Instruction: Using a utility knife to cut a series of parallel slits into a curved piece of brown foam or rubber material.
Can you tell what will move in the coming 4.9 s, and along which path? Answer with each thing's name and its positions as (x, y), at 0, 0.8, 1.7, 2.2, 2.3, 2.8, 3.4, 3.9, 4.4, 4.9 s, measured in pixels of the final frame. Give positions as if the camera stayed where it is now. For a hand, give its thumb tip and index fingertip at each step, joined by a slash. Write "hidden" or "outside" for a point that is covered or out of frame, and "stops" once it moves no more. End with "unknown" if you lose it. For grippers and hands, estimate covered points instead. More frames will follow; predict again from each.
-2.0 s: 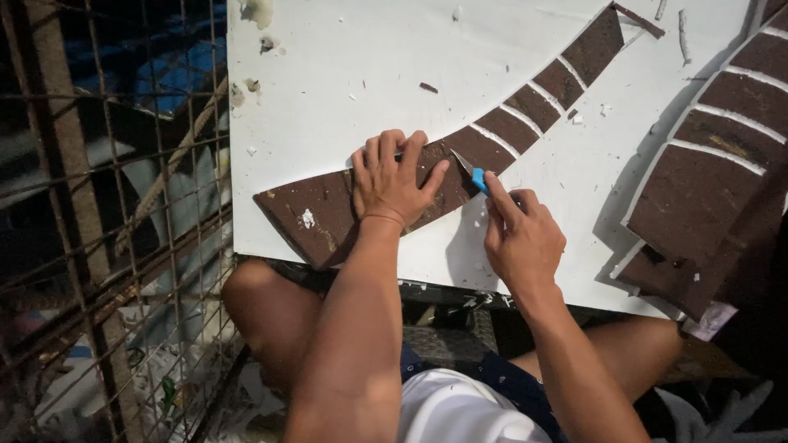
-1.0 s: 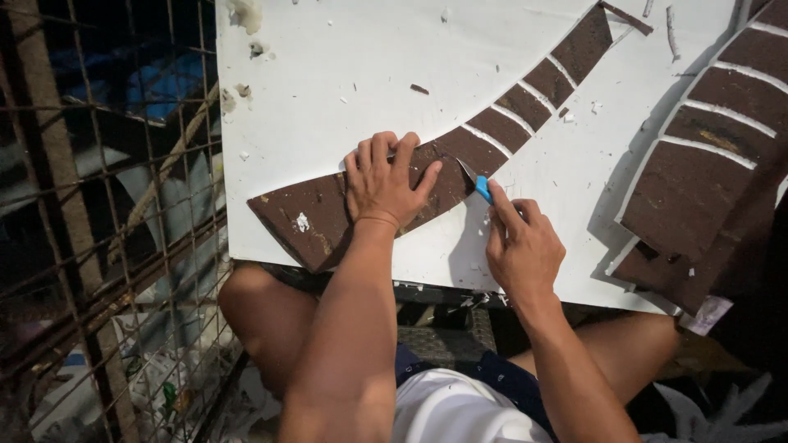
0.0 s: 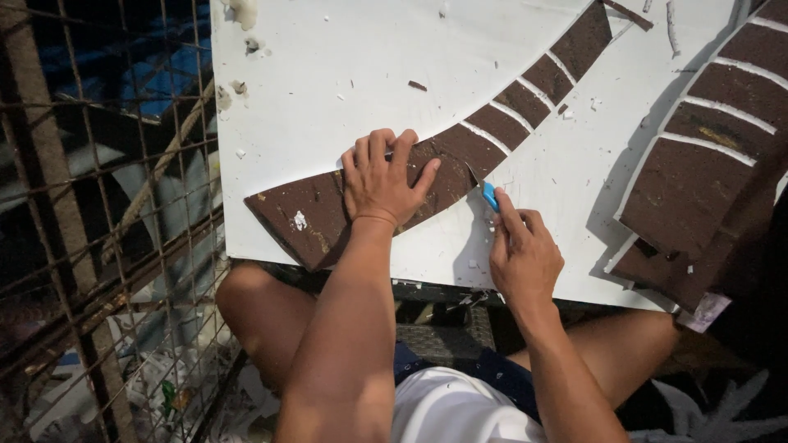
blue utility knife: (490, 194) (495, 199) (535, 176) (477, 152) (476, 152) (475, 152) (480, 153) (482, 158) (494, 167) (503, 179)
right hand: (499, 219)/(497, 192) (506, 224)/(504, 197) (551, 193)/(542, 170) (491, 163)/(482, 141) (489, 163)/(482, 140) (487, 162)/(480, 139) (499, 164)/(486, 152) (504, 169)/(485, 155) (512, 178)/(500, 167) (519, 191)/(510, 178)

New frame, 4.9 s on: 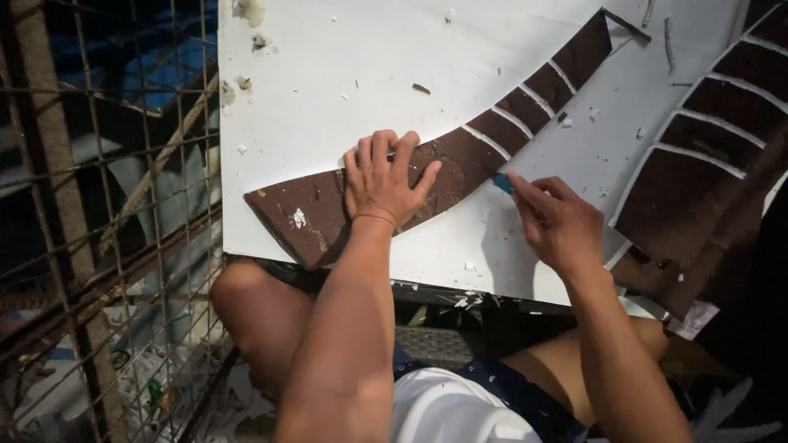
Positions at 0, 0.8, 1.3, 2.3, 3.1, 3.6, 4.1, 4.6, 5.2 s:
blue utility knife: (502, 182) (508, 197) (468, 182) (457, 174) (468, 181) (476, 189) (482, 195) (488, 201) (495, 205)
right hand: (518, 194)/(509, 181) (521, 215)/(517, 192) (480, 213)/(476, 186) (470, 203)/(464, 174) (480, 211)/(475, 182) (486, 219)/(482, 190) (492, 225)/(489, 194) (496, 231)/(496, 202) (503, 236)/(503, 207)

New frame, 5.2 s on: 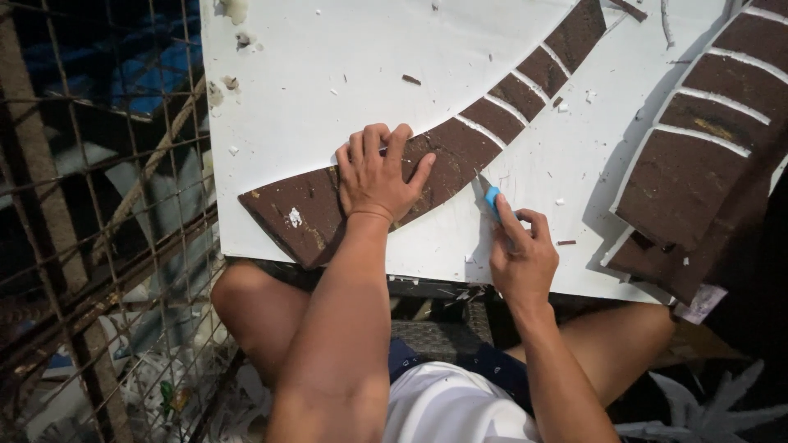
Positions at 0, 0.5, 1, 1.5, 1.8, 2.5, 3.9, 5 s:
blue utility knife: (492, 197) (521, 179) (473, 150) (468, 146) (468, 146) (483, 153) (500, 177) (471, 147)
right hand: (502, 228)/(500, 198) (522, 195)/(520, 167) (491, 164)/(481, 143) (494, 158)/(474, 140) (491, 155)/(474, 143) (504, 159)/(489, 148) (520, 190)/(507, 171) (495, 163)/(481, 141)

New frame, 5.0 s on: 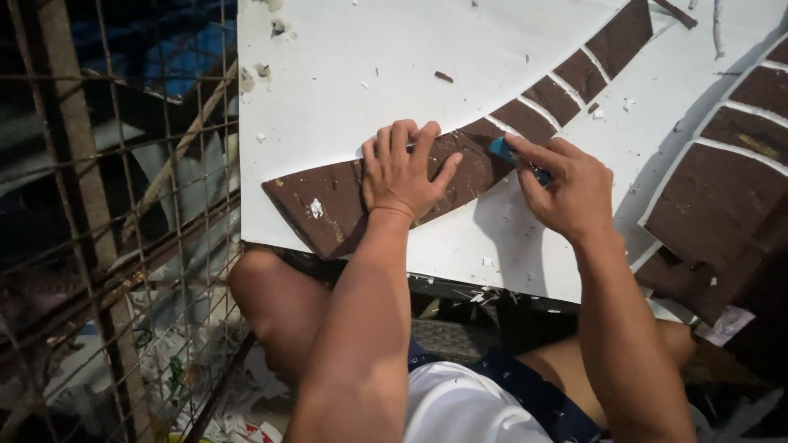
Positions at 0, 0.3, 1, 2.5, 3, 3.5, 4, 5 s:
blue utility knife: (501, 148) (499, 147) (516, 159) (505, 173) (587, 133) (570, 118) (569, 116) (583, 117)
narrow curved brown foam piece: (474, 154) (474, 153) (474, 153) (474, 153) (477, 155) (480, 155) (489, 148) (497, 148)
left hand: (455, 156)/(432, 138) (456, 155)/(433, 139) (455, 155)/(432, 139) (457, 155)/(434, 137) (458, 156)/(435, 135) (460, 155)/(437, 133) (492, 125)/(481, 119) (430, 228)/(425, 155)
right hand: (525, 165)/(512, 141) (520, 161)/(506, 139) (538, 174)/(523, 157) (523, 203)/(513, 177) (563, 132)/(627, 105) (551, 123)/(589, 107) (553, 126)/(589, 108) (564, 127)/(594, 113)

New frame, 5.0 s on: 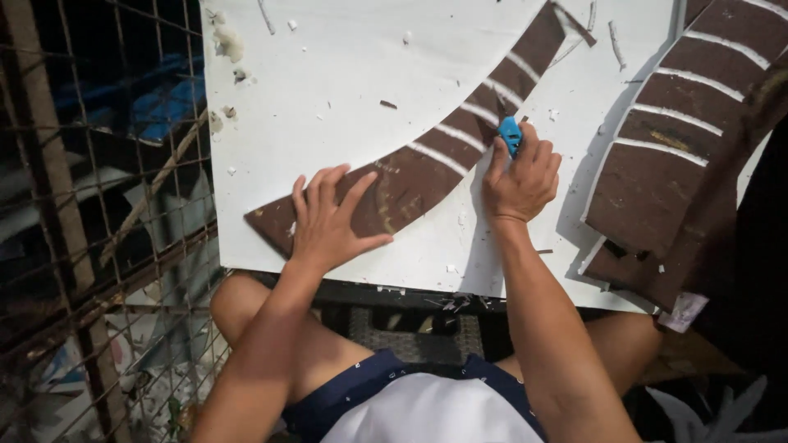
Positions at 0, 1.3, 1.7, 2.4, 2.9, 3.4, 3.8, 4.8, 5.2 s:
blue utility knife: (510, 132) (450, 179) (417, 176) (412, 172) (423, 175) (438, 184) (449, 191) (471, 209) (488, 225)
narrow curved brown foam piece: (438, 164) (428, 158) stops
left hand: (388, 241)/(373, 175) (389, 180)/(359, 146) stops
right hand: (494, 141)/(520, 127) (459, 199)/(451, 173) (432, 195)/(421, 169) (426, 190)/(418, 171) (436, 191)/(430, 175) (451, 202)/(446, 185) (459, 208)/(454, 191) (477, 223)/(475, 202) (492, 238)/(490, 215)

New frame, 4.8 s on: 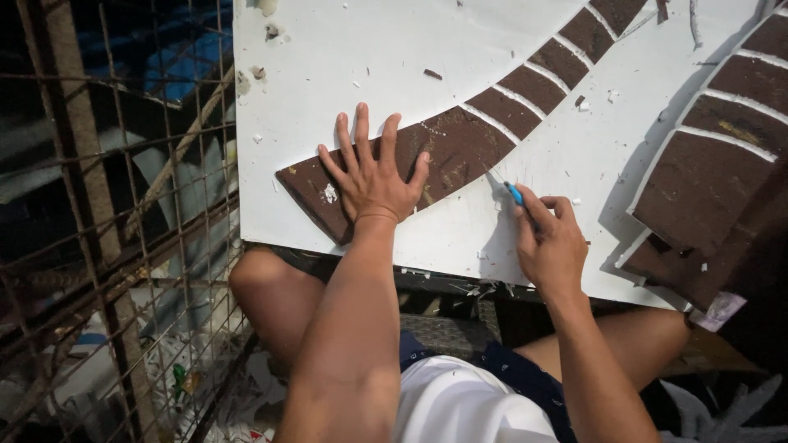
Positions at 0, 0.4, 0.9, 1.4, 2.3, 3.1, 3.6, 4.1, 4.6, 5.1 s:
blue utility knife: (513, 193) (532, 212) (455, 158) (450, 153) (468, 161) (483, 174) (492, 183) (499, 190) (503, 196) (506, 199)
right hand: (519, 208)/(518, 187) (535, 225)/(534, 201) (469, 179)/(462, 154) (465, 172)/(458, 149) (480, 182)/(473, 158) (493, 195)/(487, 171) (502, 203)/(497, 180) (508, 212)/(504, 187) (512, 217)/(511, 192) (513, 219)/(512, 194)

